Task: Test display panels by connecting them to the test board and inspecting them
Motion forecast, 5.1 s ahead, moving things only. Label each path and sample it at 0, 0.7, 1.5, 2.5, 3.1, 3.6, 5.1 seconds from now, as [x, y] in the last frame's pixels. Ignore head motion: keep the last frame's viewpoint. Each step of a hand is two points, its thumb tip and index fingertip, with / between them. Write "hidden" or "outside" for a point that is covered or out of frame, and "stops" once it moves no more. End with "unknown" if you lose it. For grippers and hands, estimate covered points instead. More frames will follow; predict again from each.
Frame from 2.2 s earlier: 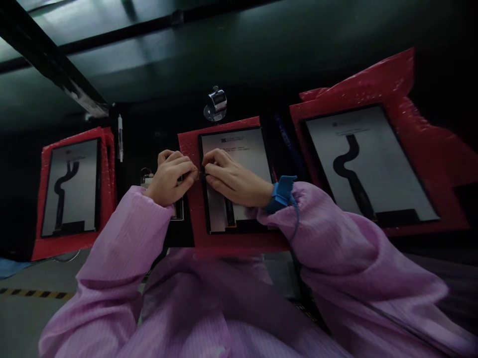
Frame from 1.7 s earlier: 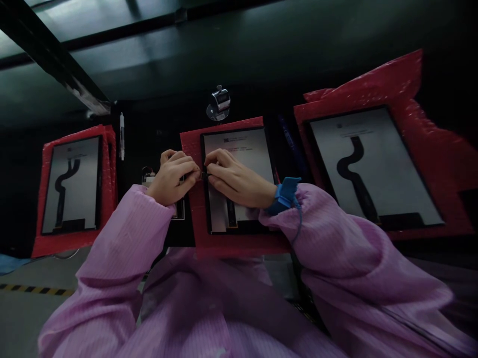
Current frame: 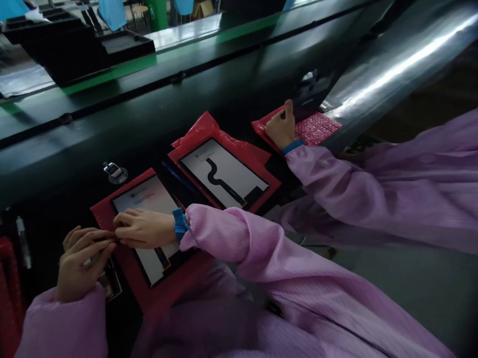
display panel with black flex cable: [149, 221] [149, 221] [149, 221] [149, 221] outside outside outside
left hand: [225, 241]/[229, 244] [225, 242]/[226, 247] [229, 295]/[215, 287] [251, 282]/[237, 267] [278, 277]/[267, 262] [251, 279]/[251, 263] [165, 275]/[224, 245]
right hand: [234, 242]/[233, 237] [231, 247]/[229, 240] [245, 216]/[251, 221] [314, 244]/[314, 240] [313, 252]/[314, 235] [304, 274]/[300, 243] [259, 313]/[252, 258]

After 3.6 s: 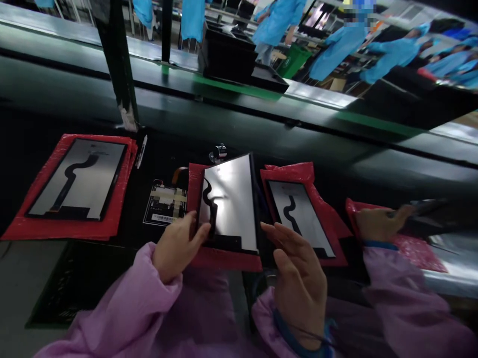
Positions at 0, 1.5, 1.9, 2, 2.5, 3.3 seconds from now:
display panel with black flex cable: [229, 204] [208, 180] [219, 186] [220, 187] [216, 182] [209, 178]
left hand: [319, 222]/[312, 213] [294, 173]/[318, 186] [288, 185]/[304, 187] [290, 187]/[303, 188] [284, 188]/[298, 188] [278, 190]/[294, 187]
right hand: [381, 247]/[380, 227] [322, 244]/[337, 208] [330, 228]/[371, 185] [311, 221]/[346, 170] [309, 205]/[308, 192] [378, 157]/[372, 152]

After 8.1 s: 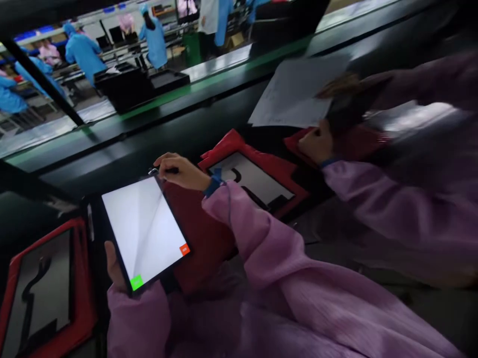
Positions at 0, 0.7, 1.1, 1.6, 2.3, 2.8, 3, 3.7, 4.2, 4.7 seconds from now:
display panel with black flex cable: [145, 232] [221, 218] [170, 265] [177, 277] [188, 256] [178, 263] [173, 267] [224, 273] [217, 255] [192, 251]
left hand: [225, 237]/[243, 223] [272, 219]/[277, 213] [302, 224]/[295, 204] [258, 267]/[257, 262] [264, 264]/[266, 253] [265, 264]/[266, 253] [270, 266]/[266, 252] [295, 282]/[292, 259] [287, 276]/[290, 257] [283, 274]/[285, 254]
right hand: [276, 177]/[275, 180] [277, 167]/[270, 163] [289, 168]/[273, 179] [287, 177]/[282, 179] [284, 178]/[280, 178] [284, 177]/[279, 179] [283, 177]/[279, 178] [310, 175]/[304, 176] [310, 172]/[303, 168] [295, 187]/[299, 188]

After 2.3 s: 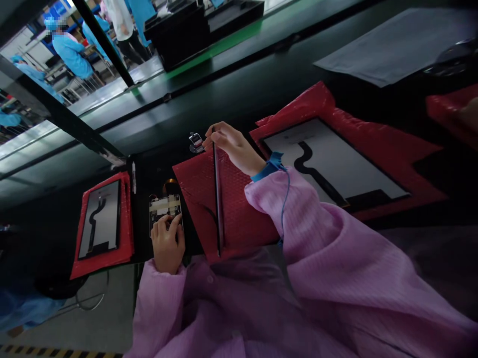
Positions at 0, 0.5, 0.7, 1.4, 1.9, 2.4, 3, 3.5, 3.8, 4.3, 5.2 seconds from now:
display panel with black flex cable: [217, 196] [208, 199] [204, 202] [253, 221] [248, 205] [228, 196] [263, 160] stops
orange test board ribbon cable: [170, 184] [170, 184] [170, 184] [170, 184] [170, 184] [170, 184] [202, 167] [218, 170] [227, 172] [239, 174] hidden
left hand: [289, 223]/[292, 215] [290, 224]/[292, 215] [294, 227]/[292, 214] [315, 246]/[316, 226] [308, 239]/[314, 224] [305, 236]/[310, 220] [295, 223]/[304, 212] [281, 188]/[282, 185] [284, 193]/[285, 189] [291, 197]/[290, 198] [251, 189]/[236, 181]
right hand: [323, 139]/[318, 142] [322, 138]/[316, 142] [322, 137]/[316, 141] [355, 143]/[347, 143] [356, 138]/[348, 132] [333, 156]/[337, 157] [294, 195]/[292, 185] [294, 191]/[282, 184] [286, 196]/[290, 195] [291, 199]/[295, 199] [305, 168]/[308, 177]

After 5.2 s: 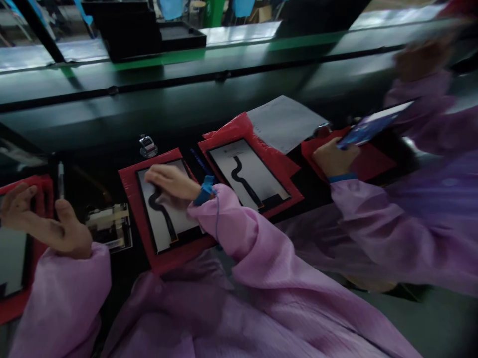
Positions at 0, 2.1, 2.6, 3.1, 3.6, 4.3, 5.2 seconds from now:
display panel with black flex cable: [248, 175] [248, 175] [248, 175] [248, 175] [248, 175] [243, 155] [169, 187]
red bubble wrap sleeve: [282, 171] [282, 171] [282, 171] [282, 171] [282, 171] [278, 150] [230, 193]
left hand: [182, 205]/[154, 193] [56, 290]/[23, 306] [255, 252]/[261, 242] [262, 244]/[267, 238] [265, 243]/[272, 238] [357, 227]/[347, 206] [279, 261]/[277, 249]
right hand: [259, 177]/[262, 186] [271, 170]/[270, 172] [258, 158]/[254, 142] [255, 154]/[261, 132] [354, 179]/[356, 167] [404, 186]/[402, 191] [347, 248]/[352, 228]

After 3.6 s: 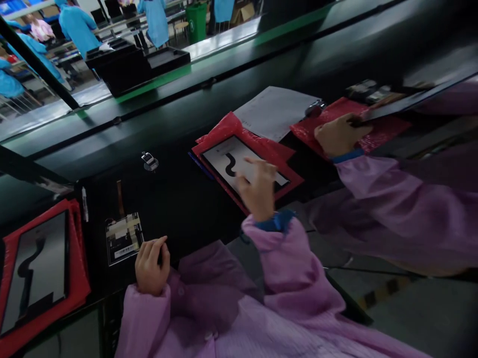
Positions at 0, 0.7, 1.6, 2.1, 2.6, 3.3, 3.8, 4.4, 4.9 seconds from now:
display panel with black flex cable: [240, 169] [245, 170] [195, 203] [178, 256] [156, 260] [171, 276] [180, 276] stops
red bubble wrap sleeve: [280, 162] [274, 161] [238, 202] [218, 243] [197, 241] [228, 269] [224, 254] stops
blue pen: [199, 165] [199, 165] [199, 165] [199, 165] [199, 165] [199, 165] [215, 203] [170, 242] [198, 258]
blue pen cap: hidden hidden hidden hidden hidden hidden hidden [202, 262] [263, 250]
left hand: [276, 243]/[281, 238] [355, 217]/[346, 200] [290, 258]/[283, 245] [276, 255]/[267, 239] [283, 253]/[267, 242] [287, 260]/[274, 244] [260, 200]/[263, 198] [288, 202]/[287, 193] [288, 195]/[284, 212]
right hand: [348, 174]/[349, 162] [403, 171]/[403, 177] [346, 237]/[352, 219] [325, 240]/[334, 226] [313, 226]/[318, 212] [280, 186]/[280, 183] [305, 172]/[308, 165] [280, 181]/[282, 159] [276, 193]/[287, 198]

